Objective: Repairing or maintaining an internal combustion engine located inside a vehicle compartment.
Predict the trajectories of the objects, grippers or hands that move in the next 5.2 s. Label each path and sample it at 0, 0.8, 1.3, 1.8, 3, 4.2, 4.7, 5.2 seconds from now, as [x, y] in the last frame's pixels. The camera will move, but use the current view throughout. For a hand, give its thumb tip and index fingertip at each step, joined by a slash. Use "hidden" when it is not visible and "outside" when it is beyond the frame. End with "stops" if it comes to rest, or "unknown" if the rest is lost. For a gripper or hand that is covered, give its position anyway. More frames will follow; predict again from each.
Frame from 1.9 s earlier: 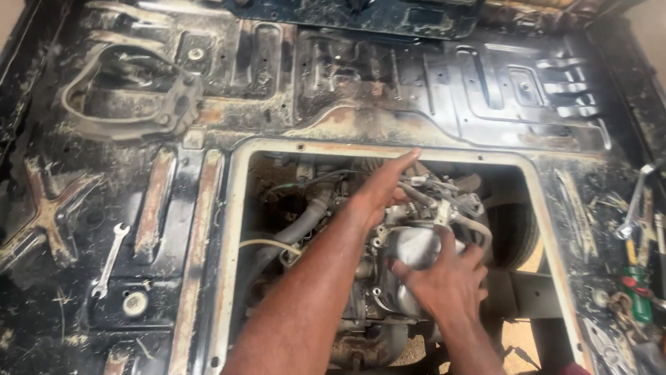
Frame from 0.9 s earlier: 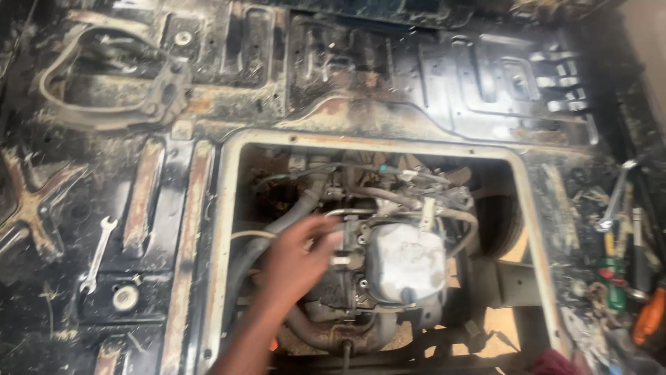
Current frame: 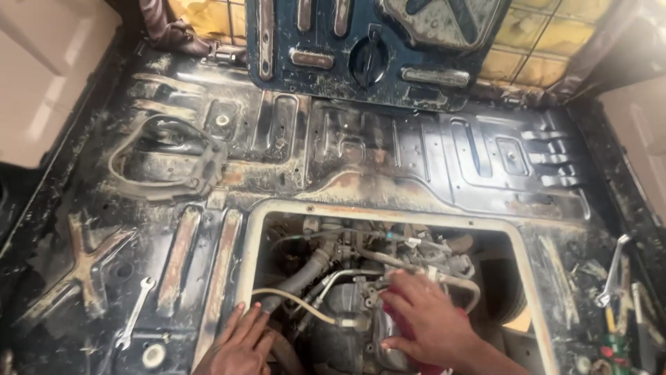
dark red rag: [411, 325] [444, 296] [451, 313] [449, 318] [449, 324] [445, 307] [443, 307] [435, 314]
left hand: [264, 363]/[263, 334] [272, 348]/[264, 338] [255, 345]/[231, 304] [248, 351]/[214, 300] [249, 362]/[212, 310] [249, 351]/[217, 304] [243, 352]/[210, 305] [253, 348]/[218, 295]
right hand: [389, 346]/[389, 293] [376, 313]/[372, 275] [380, 314]/[376, 281] [379, 314]/[390, 298] [380, 325]/[401, 321] [384, 319]/[397, 318] [385, 315]/[400, 316] [380, 318]/[393, 315]

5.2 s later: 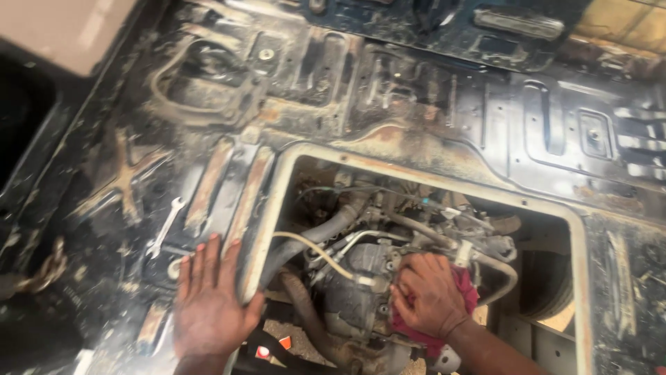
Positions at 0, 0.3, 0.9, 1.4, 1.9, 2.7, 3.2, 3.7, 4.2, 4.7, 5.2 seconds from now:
dark red rag: [456, 300] [454, 301] [463, 298] [459, 283] [460, 281] [460, 278] stops
left hand: [259, 290]/[232, 232] [260, 292]/[235, 235] [285, 294]/[258, 247] [503, 316]/[479, 307] [484, 303]/[473, 301] [440, 262]/[416, 252] [454, 275]/[419, 257] [466, 268]/[430, 246] [454, 267]/[418, 250] [458, 267]/[421, 249] [464, 265]/[428, 246]
right hand: [393, 290]/[409, 290] [394, 292]/[401, 281] [397, 296]/[393, 262] [393, 293]/[392, 257] [397, 292]/[396, 254] [395, 288]/[395, 251] [397, 289]/[396, 254] [392, 299]/[400, 249] stops

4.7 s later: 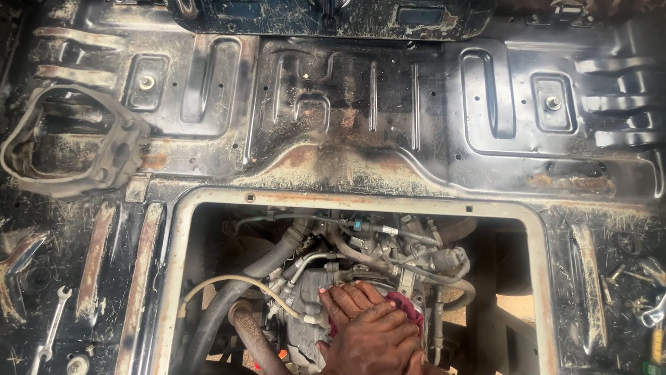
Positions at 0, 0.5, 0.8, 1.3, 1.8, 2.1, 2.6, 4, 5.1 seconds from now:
left hand: [397, 299]/[356, 283] [400, 299]/[359, 282] [394, 294]/[357, 280] [383, 298]/[357, 288] [372, 289]/[357, 292] [374, 287]/[354, 282] [376, 290]/[356, 287] [379, 301]/[348, 291] [376, 303]/[350, 292]
right hand: [324, 351]/[326, 293] [325, 348]/[327, 290] [323, 348]/[328, 286] [332, 335]/[328, 291] stops

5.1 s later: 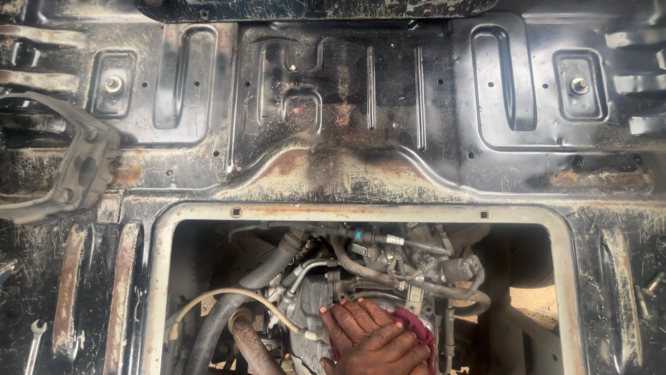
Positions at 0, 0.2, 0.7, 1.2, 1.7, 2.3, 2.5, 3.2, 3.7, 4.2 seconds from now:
left hand: [384, 315]/[356, 303] [383, 314]/[356, 305] [384, 316]/[358, 304] [381, 314]/[358, 304] [389, 318]/[362, 306] [399, 309]/[367, 301] stops

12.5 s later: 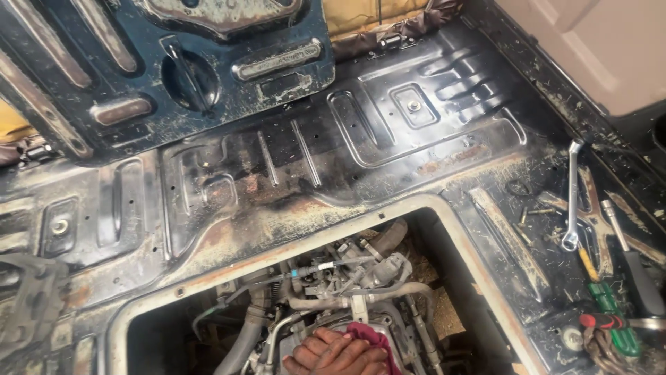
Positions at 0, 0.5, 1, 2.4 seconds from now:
left hand: [336, 326]/[318, 336] [357, 330]/[326, 333] outside outside

